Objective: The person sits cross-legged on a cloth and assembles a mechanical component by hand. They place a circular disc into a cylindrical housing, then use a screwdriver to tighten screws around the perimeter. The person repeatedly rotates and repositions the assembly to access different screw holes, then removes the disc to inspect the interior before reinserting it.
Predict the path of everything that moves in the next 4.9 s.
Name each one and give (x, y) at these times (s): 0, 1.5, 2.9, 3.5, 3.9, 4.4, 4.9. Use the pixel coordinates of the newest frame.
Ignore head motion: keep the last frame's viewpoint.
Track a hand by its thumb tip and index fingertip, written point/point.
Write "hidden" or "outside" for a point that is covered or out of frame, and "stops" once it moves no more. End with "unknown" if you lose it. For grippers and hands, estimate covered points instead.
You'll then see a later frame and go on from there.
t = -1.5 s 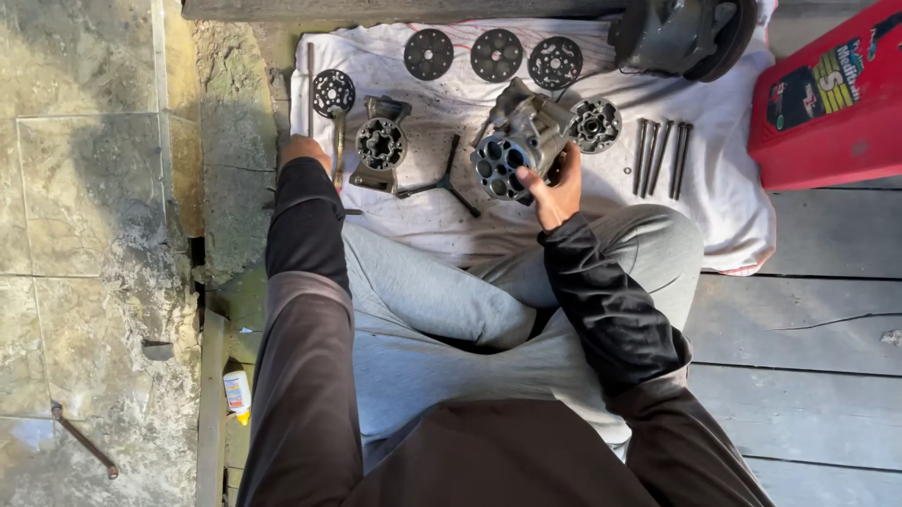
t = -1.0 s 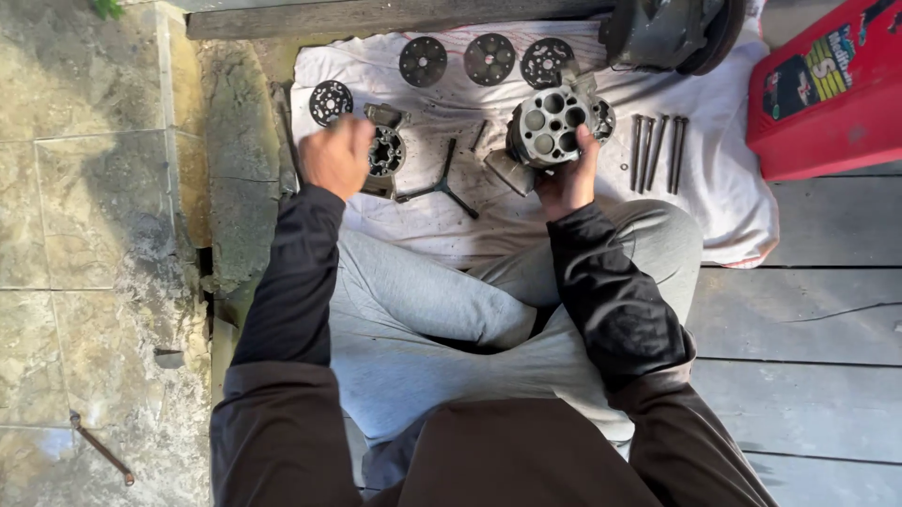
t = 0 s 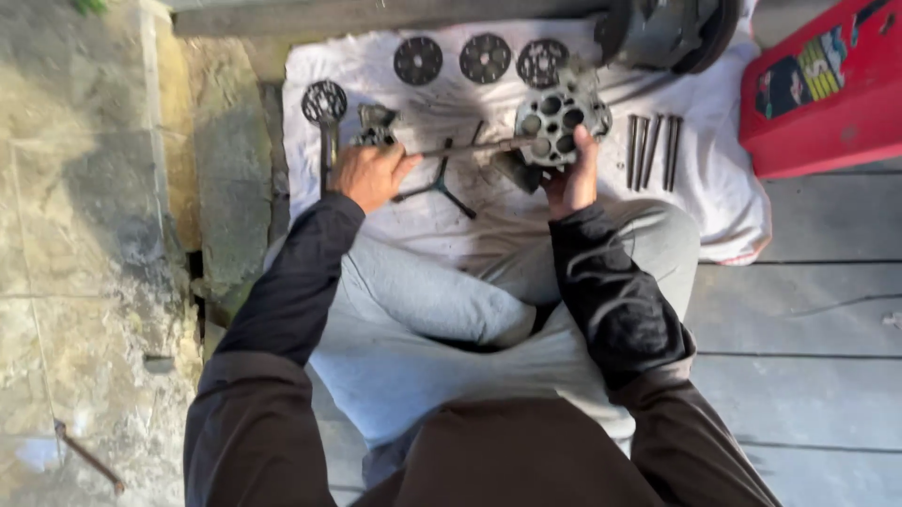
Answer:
metal compressor cylinder housing: (552, 127) (546, 120) (550, 114) (519, 131) (518, 134) (521, 138) (522, 129)
long T-handle socket wrench: (444, 151) (423, 154) (427, 132) (428, 129) (430, 118) (432, 123) (426, 130)
left hand: (417, 159)/(394, 165) (415, 157)/(383, 156) (409, 142)/(393, 142) (416, 133)/(395, 138) (418, 128)/(397, 127) (424, 135)/(406, 132) (409, 132)/(392, 139)
right hand: (584, 129)/(559, 126) (579, 119)/(547, 111) (538, 140)/(588, 103) (509, 170)/(564, 103) (514, 159)/(554, 107) (516, 159)/(555, 117) (568, 119)/(525, 117)

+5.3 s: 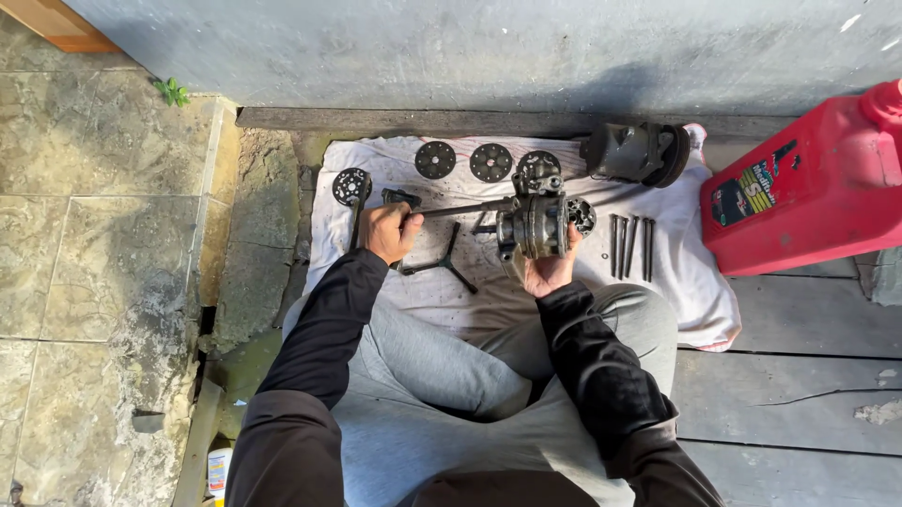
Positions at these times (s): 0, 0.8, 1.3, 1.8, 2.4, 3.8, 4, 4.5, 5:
metal compressor cylinder housing: (533, 225) (552, 209) (547, 210) (546, 213) (541, 215) (526, 214) (523, 219) (521, 224) (514, 225)
long T-handle socket wrench: (440, 213) (459, 209) (457, 205) (457, 206) (457, 204) (328, 169) (312, 195) (316, 216) (333, 206)
left hand: (422, 216)/(406, 225) (439, 223)/(418, 223) (441, 220)/(418, 223) (440, 221)/(419, 224) (443, 221)/(421, 223) (327, 184)/(331, 192) (310, 212)/(313, 220) (313, 240)/(308, 245) (380, 210)/(376, 202)
right hand: (569, 227)/(538, 222) (578, 218)/(559, 209) (569, 217)/(564, 210) (566, 219)/(561, 214) (560, 217)/(559, 211) (503, 239)/(557, 211) (504, 240)/(552, 212) (512, 241)/(553, 221) (504, 237)/(545, 226)

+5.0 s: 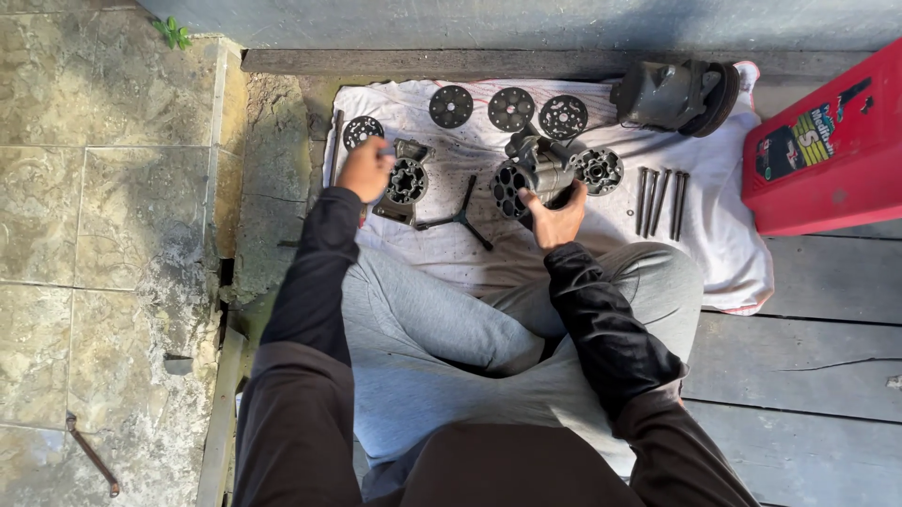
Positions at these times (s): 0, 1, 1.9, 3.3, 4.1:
metal compressor cylinder housing: (533, 176) (501, 199) (525, 198) (534, 196) (525, 201)
left hand: (390, 158)/(385, 150) (471, 167)/(479, 174) (498, 168)/(503, 167) (525, 237)/(515, 165) (468, 192)/(461, 158)
right hand: (521, 190)/(567, 177) (526, 184)/(535, 195) (507, 215)/(542, 189) (508, 207)/(553, 184) (535, 199)/(553, 199)

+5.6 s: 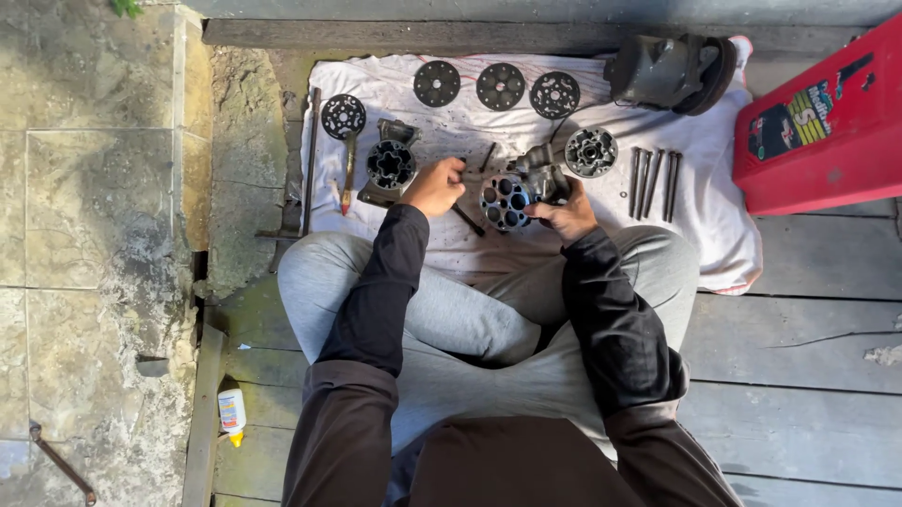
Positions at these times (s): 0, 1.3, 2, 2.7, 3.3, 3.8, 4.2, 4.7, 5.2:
metal compressor cylinder housing: (521, 194) (517, 190) (512, 183) (522, 177) (519, 180) (518, 179) (518, 179) (521, 178) (506, 182)
short dark bolt: (489, 156) (488, 153) (499, 161) (526, 181) hidden hidden hidden hidden hidden
left hand: (463, 190)/(461, 169) (479, 163)/(472, 163) (483, 161)/(487, 155) (519, 186)/(527, 181) (525, 180)/(528, 169) (524, 174)/(521, 160) (522, 168)/(516, 149) (527, 181)/(524, 155) (442, 187)/(445, 173)
right hand: (525, 204)/(558, 175) (602, 152)/(560, 161) (516, 202)/(554, 152) (517, 205)/(551, 156) (549, 166)/(546, 157) (547, 164)/(545, 155) (552, 163)/(547, 155) (560, 159)/(547, 154) (541, 169)/(550, 156)

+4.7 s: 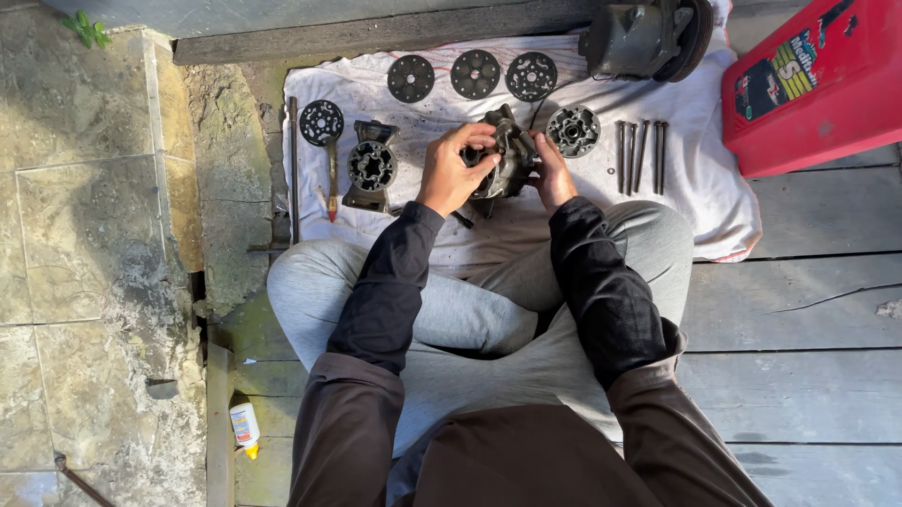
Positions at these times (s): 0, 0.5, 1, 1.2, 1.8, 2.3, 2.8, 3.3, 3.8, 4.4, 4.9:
Y-shaped three-way socket wrench: (462, 218) (462, 218) (440, 196) (428, 178) (441, 151) (453, 150) (458, 151) (464, 155) (464, 154) (465, 158) (451, 152)
left hand: (503, 159)/(496, 133) (425, 175)/(426, 162) (430, 186)/(427, 186) (416, 178)/(413, 172) (427, 153)/(434, 145) (440, 157)/(442, 139) (442, 157)/(448, 139) (443, 160)/(455, 142) (443, 164)/(473, 138) (449, 170)/(444, 118) (453, 158)/(470, 147)
right hand: (537, 133)/(526, 130) (520, 146)/(530, 132) (505, 157)/(529, 134) (506, 156)/(529, 133) (508, 156)/(532, 133) (509, 157)/(533, 132) (508, 157)/(532, 134) (507, 157)/(532, 132) (510, 155)/(533, 131) (524, 145)/(530, 132) (533, 139)/(534, 128)

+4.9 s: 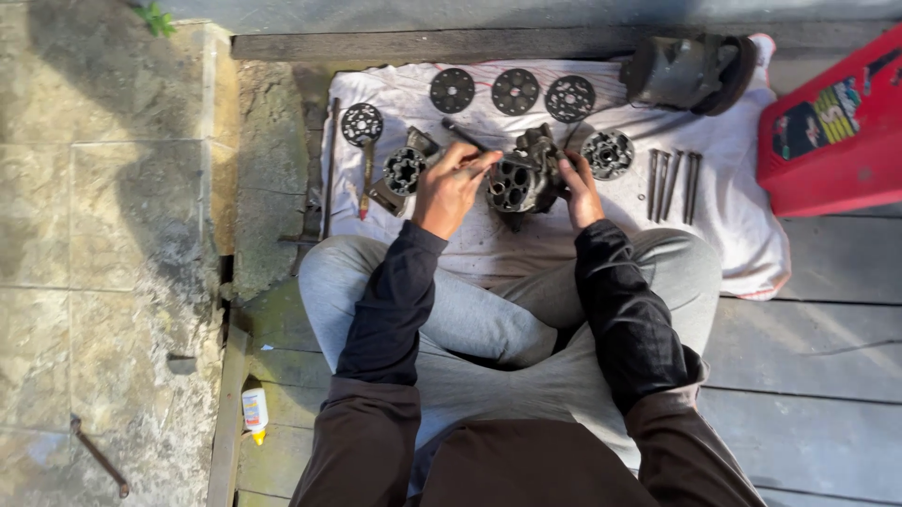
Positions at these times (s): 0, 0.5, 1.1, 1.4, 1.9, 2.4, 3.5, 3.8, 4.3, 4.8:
metal compressor cylinder housing: (524, 176) (524, 178) (517, 176) (518, 174) (524, 172) (524, 193) (537, 186) (528, 196) stops
Y-shaped three-way socket wrench: (486, 155) (482, 162) (491, 166) (488, 169) (487, 167) (495, 180) (509, 189) (503, 197) (501, 180) (496, 186)
left hand: (484, 168)/(501, 158) (494, 189)/(497, 169) (474, 174)/(489, 159) (476, 172)/(497, 160) (502, 192)/(498, 164) (482, 191)/(491, 185) (515, 221)/(511, 176) (490, 210)/(502, 182) (484, 192)/(502, 177) (493, 197)/(501, 173)
right hand: (562, 160)/(564, 150) (574, 158)/(568, 151) (573, 160)/(568, 152) (572, 158)/(567, 150) (572, 149)/(566, 142) (571, 162)/(576, 167) (589, 163)/(593, 160) (577, 176)/(574, 168) (575, 171)/(569, 162) (547, 183)/(561, 164)

